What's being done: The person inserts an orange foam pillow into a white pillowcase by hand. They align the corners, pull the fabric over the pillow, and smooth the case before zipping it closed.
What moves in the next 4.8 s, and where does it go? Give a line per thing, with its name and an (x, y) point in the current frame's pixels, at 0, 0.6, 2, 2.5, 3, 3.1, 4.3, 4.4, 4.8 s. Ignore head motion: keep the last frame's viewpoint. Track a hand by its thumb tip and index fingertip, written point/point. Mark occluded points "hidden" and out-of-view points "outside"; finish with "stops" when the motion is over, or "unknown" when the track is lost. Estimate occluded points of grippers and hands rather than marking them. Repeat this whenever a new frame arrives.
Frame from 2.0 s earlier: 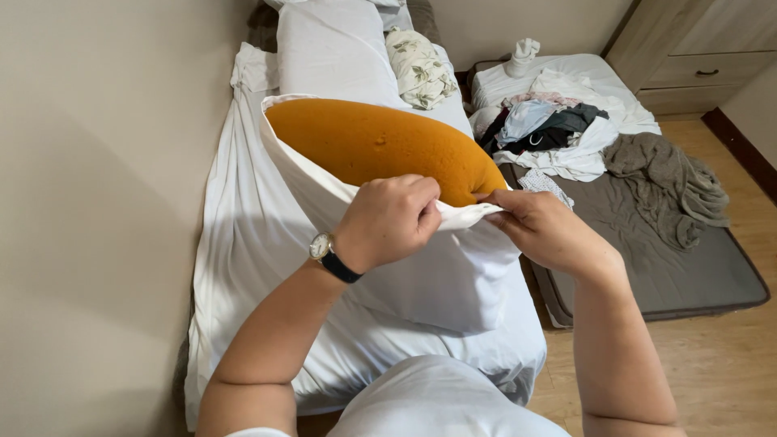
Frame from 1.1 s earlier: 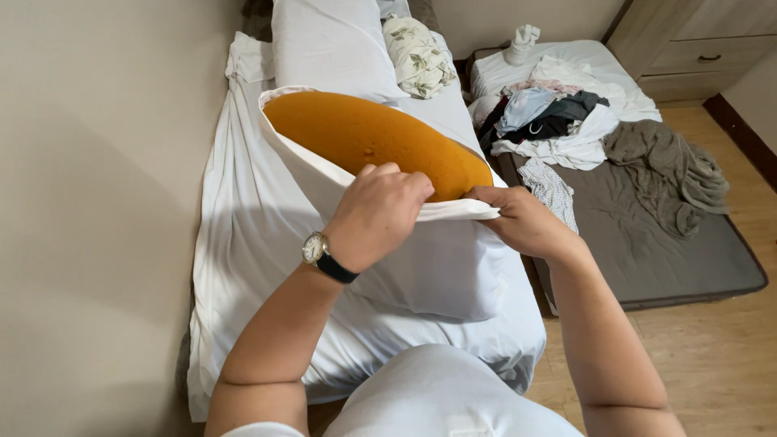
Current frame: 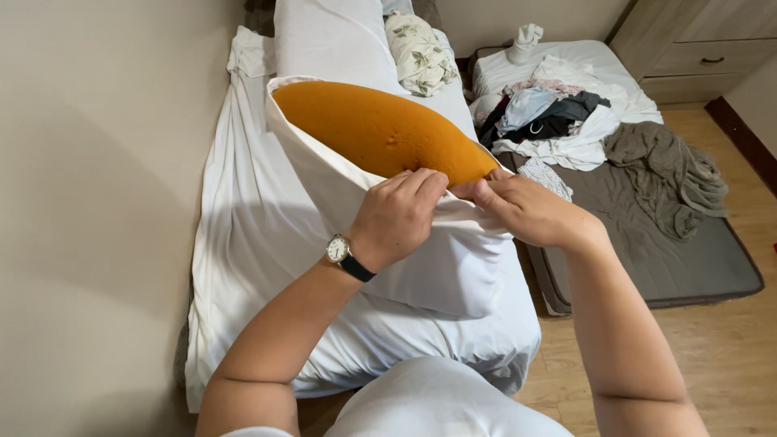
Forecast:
orange foam pillow: (386, 131) (386, 138) (367, 129) (411, 131) (455, 132) (465, 137) (484, 127) (485, 108) (493, 68)
white pillowcase: (431, 257) (426, 264) (407, 246) (411, 234) (430, 239) (437, 242) (427, 235) (428, 220) (437, 201)
left hand: (430, 189)/(438, 192) (432, 193)/(443, 200) (404, 179)/(401, 180) (358, 173)/(368, 171) (401, 158)/(406, 156) (414, 163)/(418, 162) (382, 142)/(371, 157) (389, 122)/(378, 134) (399, 80)/(398, 90)
right hand: (464, 179)/(474, 214) (455, 213)/(449, 215) (445, 197)/(451, 200) (503, 187)/(504, 193) (455, 180)/(495, 130) (439, 189)/(465, 135) (471, 163)/(484, 156) (472, 139)/(484, 132) (484, 87)/(490, 86)

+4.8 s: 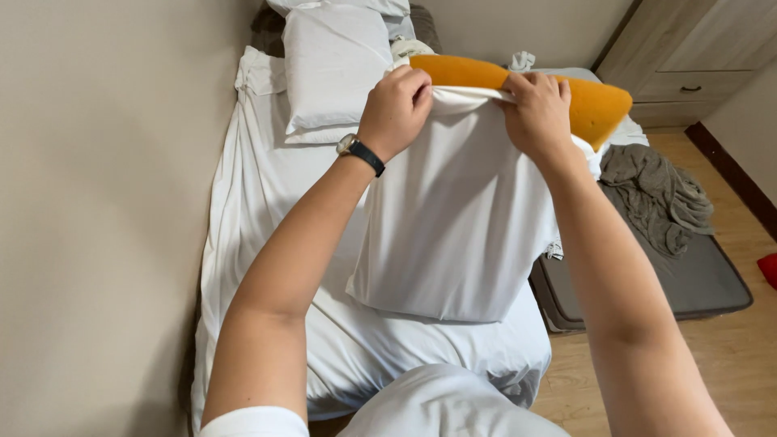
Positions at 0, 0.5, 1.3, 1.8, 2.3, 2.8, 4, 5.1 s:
orange foam pillow: (510, 80) (500, 69) (501, 138) (512, 149) (508, 164) (513, 160) (514, 174) (520, 154)
white pillowcase: (455, 206) (441, 194) (419, 230) (419, 232) (418, 243) (420, 247) (413, 237) (432, 222)
left hand: (422, 90)/(422, 100) (417, 98)/(420, 110) (388, 171)/(396, 168) (383, 170)/(384, 174) (390, 203)/(378, 220) (394, 208)/(394, 217) (379, 188)/(382, 186) (431, 238)/(431, 225)
right hand: (500, 99)/(505, 97) (502, 95)/(501, 86) (407, 166)/(426, 173) (437, 184)/(429, 189) (433, 210)/(415, 210) (432, 220)/(414, 213) (430, 221)/(434, 215) (461, 203)/(447, 180)

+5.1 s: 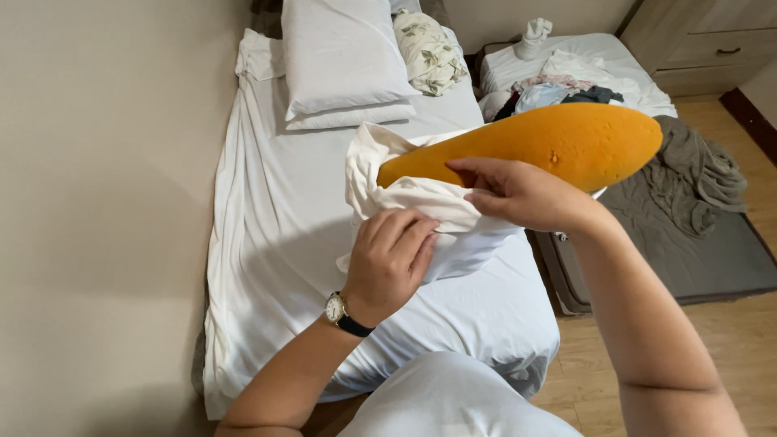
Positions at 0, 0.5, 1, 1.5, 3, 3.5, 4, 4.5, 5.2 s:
orange foam pillow: (534, 146) (540, 132) (544, 133) (538, 137) (562, 109) (558, 129) (555, 114) (545, 108) (506, 112)
white pillowcase: (437, 218) (434, 210) (456, 213) (461, 210) (502, 207) (474, 198) (469, 206) (460, 198) (477, 199)
left hand: (437, 237)/(437, 222) (486, 258)/(487, 231) (447, 214)/(450, 208) (439, 201)/(443, 197) (509, 172)/(501, 135) (499, 189)/(506, 160) (470, 165)/(468, 166) (490, 149)/(488, 151) (475, 159)/(482, 154)
right hand: (468, 197)/(453, 171) (459, 172)/(474, 194) (483, 173)/(469, 158) (509, 187)/(513, 177) (518, 165)/(515, 148) (482, 146)/(481, 132) (507, 151)/(510, 129) (531, 139)/(542, 131) (526, 125)/(525, 117)

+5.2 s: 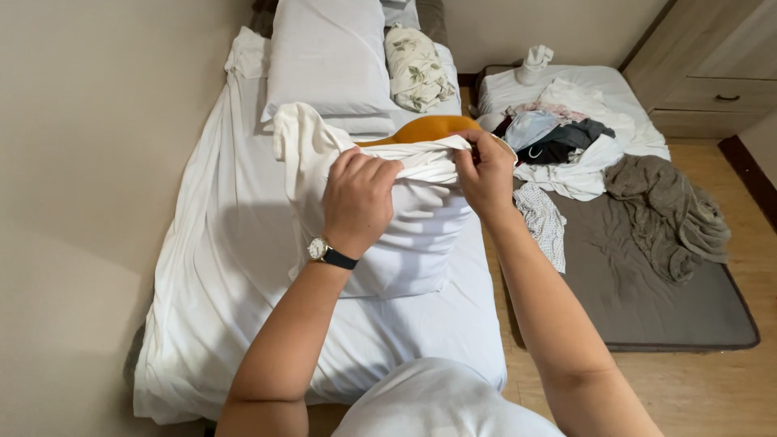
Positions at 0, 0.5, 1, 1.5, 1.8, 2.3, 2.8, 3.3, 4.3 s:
orange foam pillow: (431, 130) (395, 158) (350, 118) (520, 138) (497, 140) (492, 161) (491, 170) (492, 172) (383, 207)
white pillowcase: (401, 212) (399, 215) (394, 200) (446, 163) (439, 166) (430, 173) (436, 179) (424, 179) (407, 170)
left hand: (391, 172)/(401, 169) (376, 195)/(389, 194) (334, 163)/(353, 157) (401, 178)/(369, 144) (361, 172)/(351, 154) (396, 166)/(384, 136) (384, 161)/(380, 122) (375, 160)/(376, 141) (463, 179)/(463, 149)
right hand: (458, 144)/(456, 137) (439, 183)/(450, 203) (451, 156)/(421, 185) (459, 110)/(419, 111) (437, 123)/(402, 126) (424, 146)/(405, 174) (413, 160)/(411, 183) (426, 168)/(425, 167) (470, 164)/(474, 154)

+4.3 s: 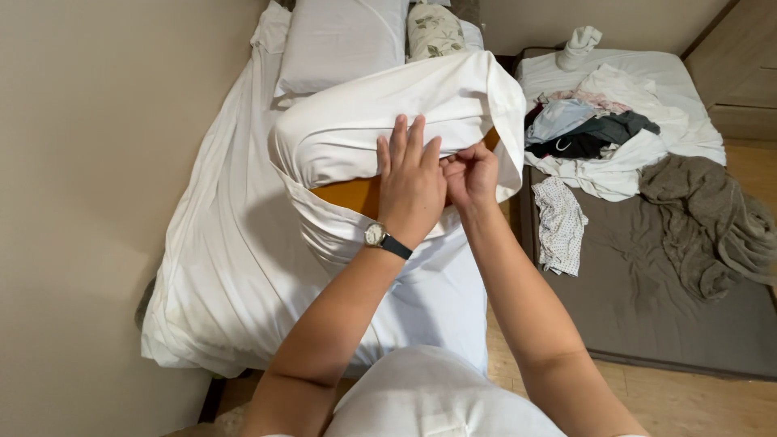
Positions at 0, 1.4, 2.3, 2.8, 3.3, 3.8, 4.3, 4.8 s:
orange foam pillow: (362, 194) (409, 185) (444, 169) (410, 174) (469, 152) (453, 158) (449, 156) (395, 179)
white pillowcase: (388, 158) (392, 149) (393, 149) (387, 152) (393, 159) (377, 173) (382, 169) (365, 156)
left hand: (436, 170)/(436, 138) (385, 168)/(386, 170) (364, 181)/(376, 175) (299, 160)/(309, 137) (270, 137)/(281, 138) (250, 113)/(260, 117) (390, 211)/(368, 157) (378, 216)/(382, 210)
right hand: (462, 154)/(467, 144) (450, 140)/(444, 137) (410, 157)/(403, 162) (436, 139)/(426, 149) (439, 151)/(446, 167) (456, 197)/(464, 188) (420, 179)/(427, 173) (476, 124)/(484, 127)

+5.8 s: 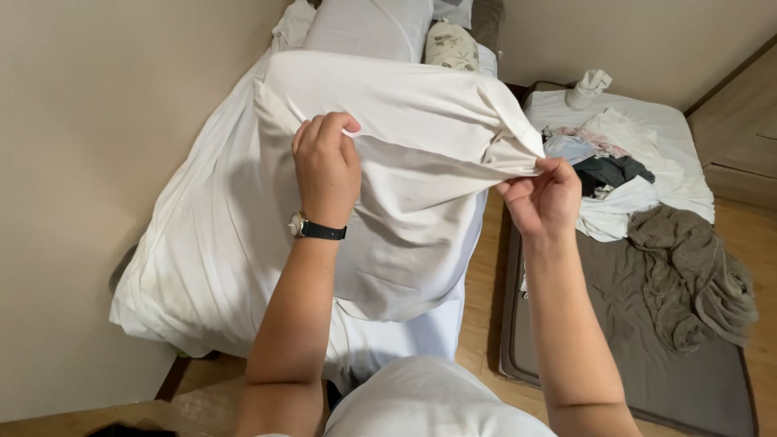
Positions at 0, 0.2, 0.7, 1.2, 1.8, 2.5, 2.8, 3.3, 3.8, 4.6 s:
white pillowcase: (395, 176) (403, 180) (390, 184) (389, 185) (371, 187) (356, 187) (378, 174) (386, 169) (384, 184) (386, 185)
left hand: (338, 134)/(353, 132) (390, 165)/(405, 154) (484, 207)/(491, 185) (487, 205)/(492, 209) (464, 213)/(475, 217) (464, 191)/(471, 195) (481, 181)/(487, 185) (501, 177)/(502, 163) (508, 174)/(505, 157) (495, 195)/(497, 187)
right hand: (539, 163)/(530, 147) (532, 181)/(524, 172) (515, 188)/(503, 179) (549, 181)/(510, 177) (492, 172)/(493, 177) (483, 154)/(481, 163) (502, 139)/(494, 117) (494, 126)/(492, 130) (494, 131)/(491, 139) (487, 211)/(495, 206)

